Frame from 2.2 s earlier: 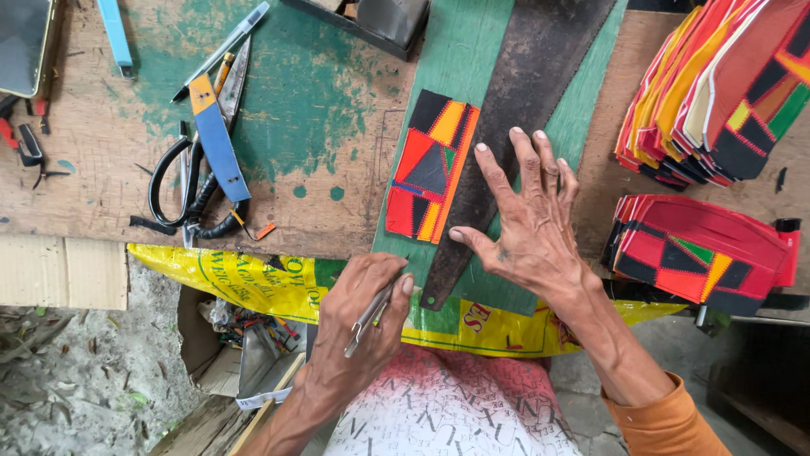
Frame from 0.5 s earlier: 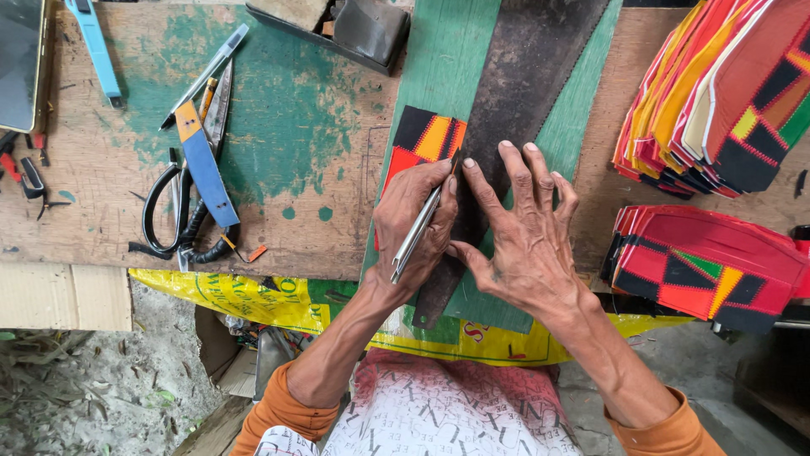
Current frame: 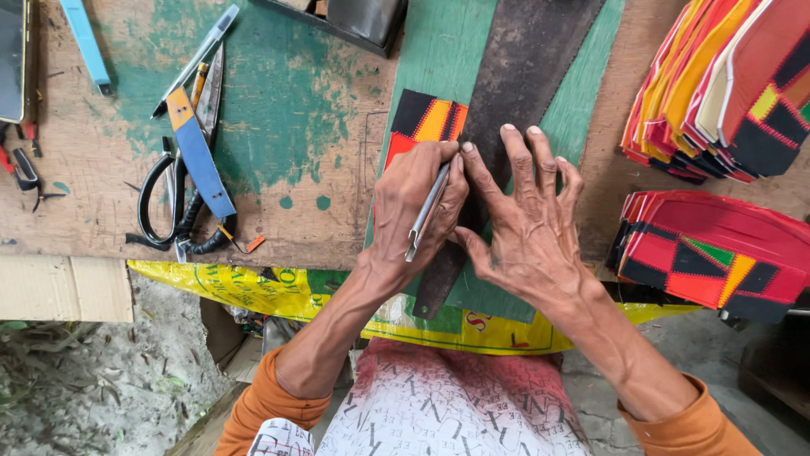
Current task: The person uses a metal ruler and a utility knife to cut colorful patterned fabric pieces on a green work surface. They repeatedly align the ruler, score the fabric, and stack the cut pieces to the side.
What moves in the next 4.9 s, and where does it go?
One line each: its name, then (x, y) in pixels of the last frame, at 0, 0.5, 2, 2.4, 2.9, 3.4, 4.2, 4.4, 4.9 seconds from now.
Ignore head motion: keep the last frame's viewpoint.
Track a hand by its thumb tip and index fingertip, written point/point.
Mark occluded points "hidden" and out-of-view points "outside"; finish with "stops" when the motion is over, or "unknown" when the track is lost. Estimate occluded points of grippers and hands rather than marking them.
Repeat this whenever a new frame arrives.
silver utility knife: (429, 209) (434, 219) (411, 212) (420, 215) (433, 218) (433, 227) (412, 319) (405, 315) (418, 222)
left hand: (462, 168)/(454, 152) (465, 176)/(456, 165) (447, 172)/(439, 151) (455, 175)/(446, 153) (464, 169)/(454, 169) (461, 187)/(452, 181) (436, 267)/(431, 257) (431, 266)/(428, 253) (452, 180)/(444, 160)

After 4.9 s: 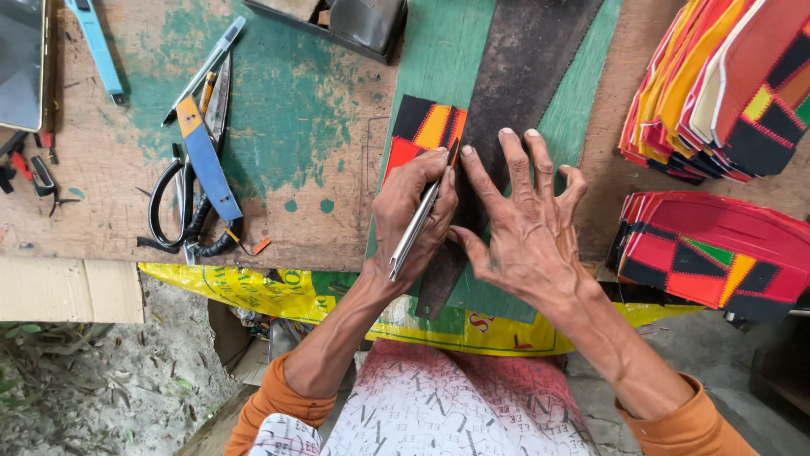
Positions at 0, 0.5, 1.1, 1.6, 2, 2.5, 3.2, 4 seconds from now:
silver utility knife: (418, 223) (430, 227) (431, 230) (411, 318) (409, 310) (404, 321) (399, 297) (397, 294)
left hand: (451, 181)/(443, 162) (459, 175)/(450, 164) (464, 177)/(453, 174) (435, 262)/(429, 254) (436, 259)/(428, 252) (421, 315)/(423, 311) (434, 295)/(442, 307) (435, 295)/(443, 306)
right hand: (459, 237)/(467, 151) (464, 238)/(465, 150) (463, 234)/(467, 151) (459, 233)/(466, 152) (458, 232)/(467, 153) (481, 202)/(482, 158) (474, 198)/(480, 153) (477, 194)/(486, 148)

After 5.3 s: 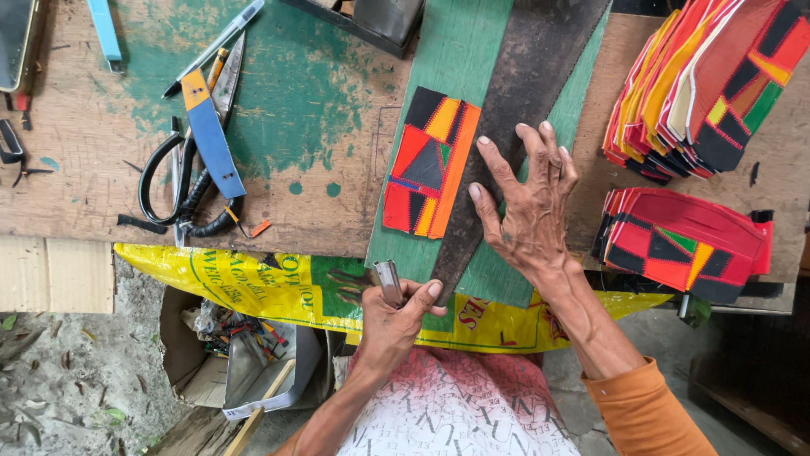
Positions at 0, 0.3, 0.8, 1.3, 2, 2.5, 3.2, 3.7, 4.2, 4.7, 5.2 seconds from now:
silver utility knife: (390, 285) (390, 284) (388, 285) (385, 306) (364, 343) (376, 309) (438, 199) (450, 194) (451, 200) (432, 298) (411, 261)
left hand: (435, 282)/(438, 300) (436, 285)/(438, 299) (436, 285)/(437, 300) (410, 294)/(414, 299) (413, 300)/(405, 279) (417, 260)/(415, 243) (467, 162)/(462, 145) (479, 156)/(473, 142) (484, 158)/(471, 153) (454, 245)/(451, 226) (449, 216)/(446, 193)
right hand: (474, 189)/(483, 143) (475, 188)/(483, 143) (474, 190)/(482, 144) (458, 226)/(479, 140) (458, 227)/(480, 140) (462, 225)/(484, 138) (467, 223)/(482, 133) (473, 225)/(484, 138) (471, 227)/(482, 141) (466, 228)/(480, 146) (464, 226)/(479, 144)

